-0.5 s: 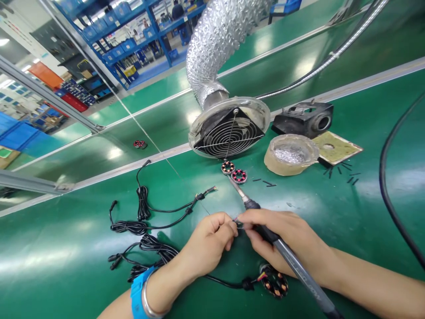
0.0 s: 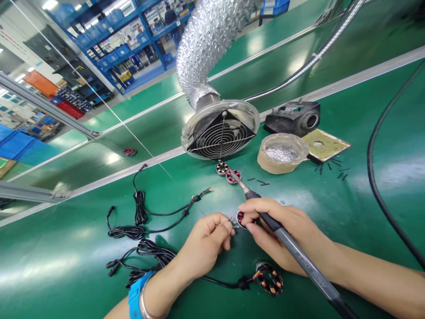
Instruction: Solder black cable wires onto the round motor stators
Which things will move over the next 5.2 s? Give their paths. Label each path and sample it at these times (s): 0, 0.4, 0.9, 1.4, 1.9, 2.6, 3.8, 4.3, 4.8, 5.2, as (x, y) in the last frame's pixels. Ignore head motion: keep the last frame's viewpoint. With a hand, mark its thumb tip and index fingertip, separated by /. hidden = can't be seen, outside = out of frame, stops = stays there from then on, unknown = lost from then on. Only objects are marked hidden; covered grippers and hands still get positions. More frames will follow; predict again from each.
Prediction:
soldering iron: (279, 232) (326, 246) (322, 242) (325, 248) (329, 206) (270, 235) (276, 241) (276, 245) (209, 200) (143, 136)
thin solder wire: (151, 156) (152, 155) (152, 157) (153, 157) (152, 156) (156, 155) (165, 161) (148, 161) (106, 185) (106, 168)
black cable with red-coil stator: (242, 220) (245, 219) (245, 219) (245, 219) (245, 219) (239, 224) (221, 224) (218, 227) (160, 212) (108, 146)
black cable with copper-coil stator: (243, 283) (243, 283) (243, 283) (243, 283) (243, 283) (243, 283) (243, 283) (225, 284) (156, 238) (111, 150)
left hand: (237, 219)/(230, 234) (240, 219)/(229, 236) (240, 220)/(229, 235) (240, 219)/(229, 237) (241, 219)/(229, 235) (232, 228)/(229, 234) (171, 219)/(188, 212) (149, 286)/(156, 256) (79, 260)/(88, 248) (95, 203)/(102, 198)
right hand: (252, 220)/(240, 210) (289, 238)/(272, 234) (286, 238)/(271, 239) (289, 242)/(275, 242) (297, 181)/(282, 169) (248, 218)/(240, 224) (261, 230)/(239, 223) (258, 266)/(252, 242) (202, 219)/(190, 207) (136, 139)/(139, 131)

